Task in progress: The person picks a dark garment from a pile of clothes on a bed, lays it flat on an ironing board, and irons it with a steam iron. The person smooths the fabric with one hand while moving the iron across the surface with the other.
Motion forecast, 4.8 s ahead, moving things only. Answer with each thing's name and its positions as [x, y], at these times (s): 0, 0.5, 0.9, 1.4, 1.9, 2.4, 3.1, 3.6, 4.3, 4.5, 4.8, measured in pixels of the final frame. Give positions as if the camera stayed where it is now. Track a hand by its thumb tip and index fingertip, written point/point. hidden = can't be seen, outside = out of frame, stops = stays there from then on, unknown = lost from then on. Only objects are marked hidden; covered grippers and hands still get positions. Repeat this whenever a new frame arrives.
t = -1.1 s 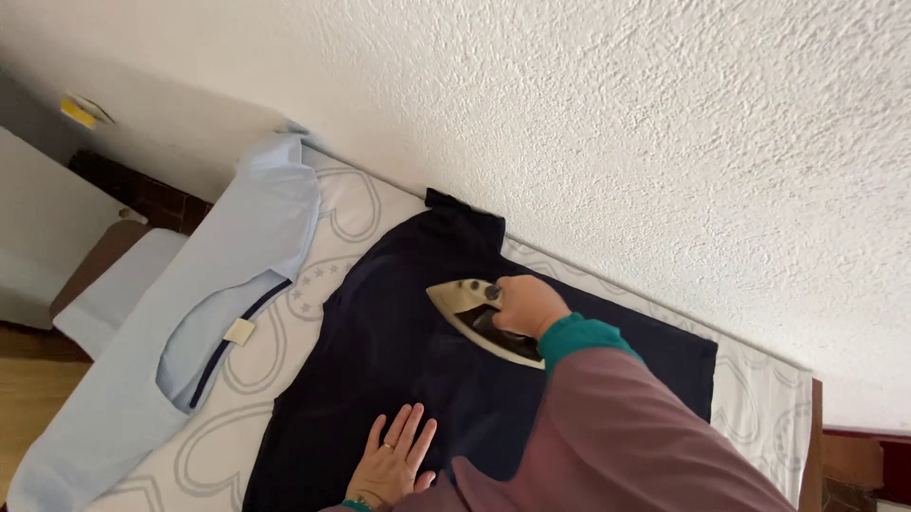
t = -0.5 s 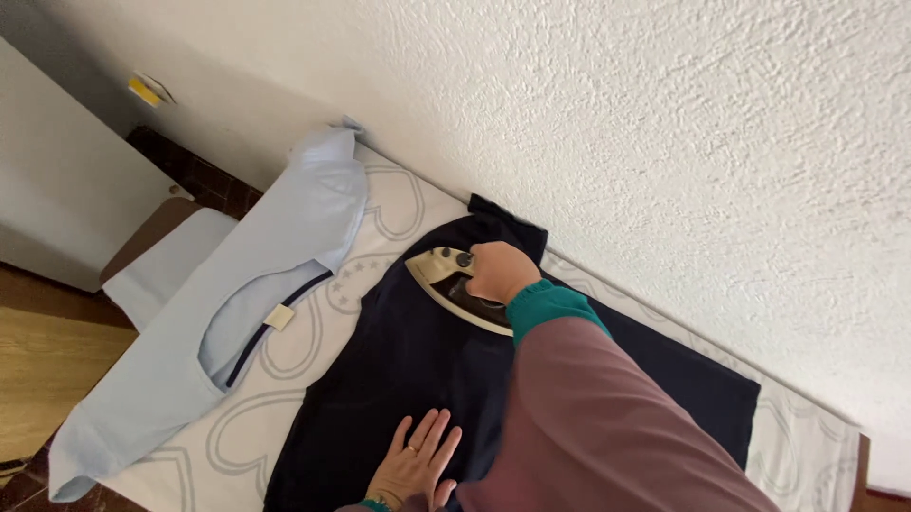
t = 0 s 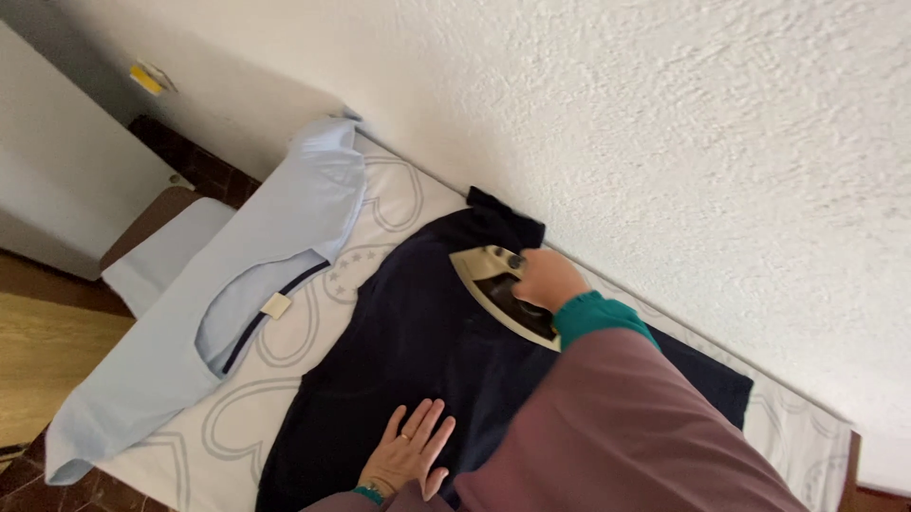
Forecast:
beige steam iron: [508, 296] [626, 355] [595, 412] outside [681, 457] [706, 450] outside outside outside outside [576, 478]
left hand: [442, 470]/[452, 418] [440, 468]/[452, 417] [442, 468]/[452, 418] [442, 466]/[453, 417] [438, 466]/[452, 417] [436, 465]/[449, 416] [441, 466]/[450, 418] [439, 462]/[448, 413] [329, 465]/[324, 423] [309, 458]/[300, 423] [305, 457]/[298, 423]
right hand: [521, 285]/[529, 282] [640, 348]/[655, 350] [621, 416]/[621, 408] outside [705, 457]/[716, 458] [731, 454]/[738, 459] outside outside outside outside [599, 487]/[608, 481]

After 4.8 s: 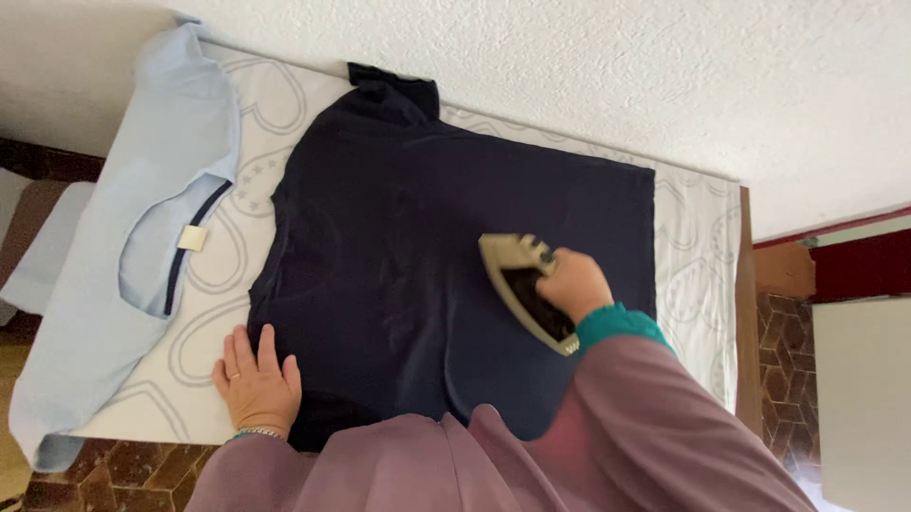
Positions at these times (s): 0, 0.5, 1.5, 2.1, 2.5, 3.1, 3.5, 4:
beige steam iron: [531, 290] [508, 365] [707, 354] [785, 279] [772, 340] [768, 346] stops
dark navy T-shirt: [450, 273] [450, 273] [450, 273] [450, 273] [450, 273] [450, 273] [457, 285] [464, 287]
left hand: [287, 356]/[267, 328] [287, 357]/[267, 329] [413, 365]/[408, 320] [417, 362]/[411, 320] [415, 361]/[410, 318] [402, 365]/[395, 325] [288, 395]/[252, 386] [254, 406]/[243, 434]
right hand: [547, 282]/[553, 277] [530, 368]/[530, 355] [718, 348]/[724, 361] [775, 295]/[794, 286] [745, 353]/[769, 357] [640, 428]/[655, 415] [644, 433]/[647, 438] [659, 443]/[669, 445]

